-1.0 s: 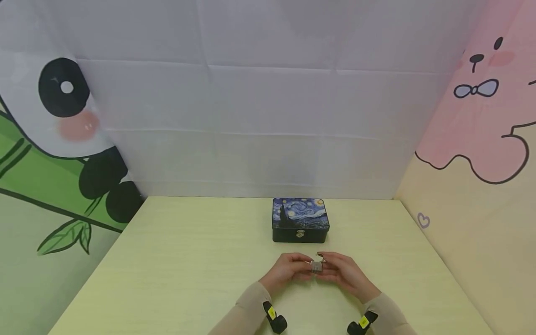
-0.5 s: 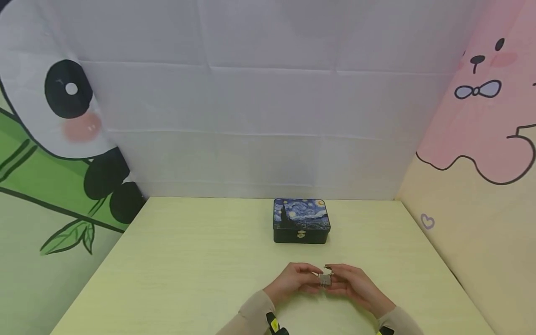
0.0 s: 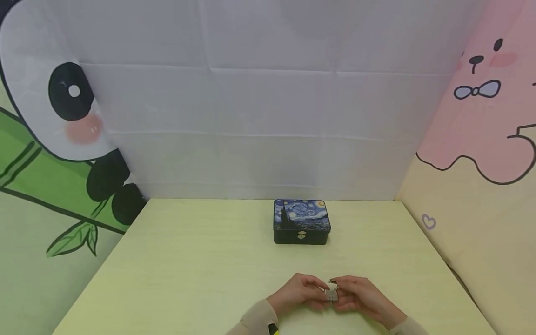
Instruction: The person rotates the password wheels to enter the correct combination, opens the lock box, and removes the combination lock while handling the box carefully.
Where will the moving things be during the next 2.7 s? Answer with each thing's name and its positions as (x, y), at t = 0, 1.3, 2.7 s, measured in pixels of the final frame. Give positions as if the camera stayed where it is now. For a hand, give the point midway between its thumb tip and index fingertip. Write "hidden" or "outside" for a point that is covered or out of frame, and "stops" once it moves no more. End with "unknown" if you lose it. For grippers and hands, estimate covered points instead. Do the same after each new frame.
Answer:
silver combination padlock: (332, 294) (338, 324) (340, 332)
left hand: (320, 292) (328, 323) (328, 331)
right hand: (324, 281) (332, 309) (336, 322)

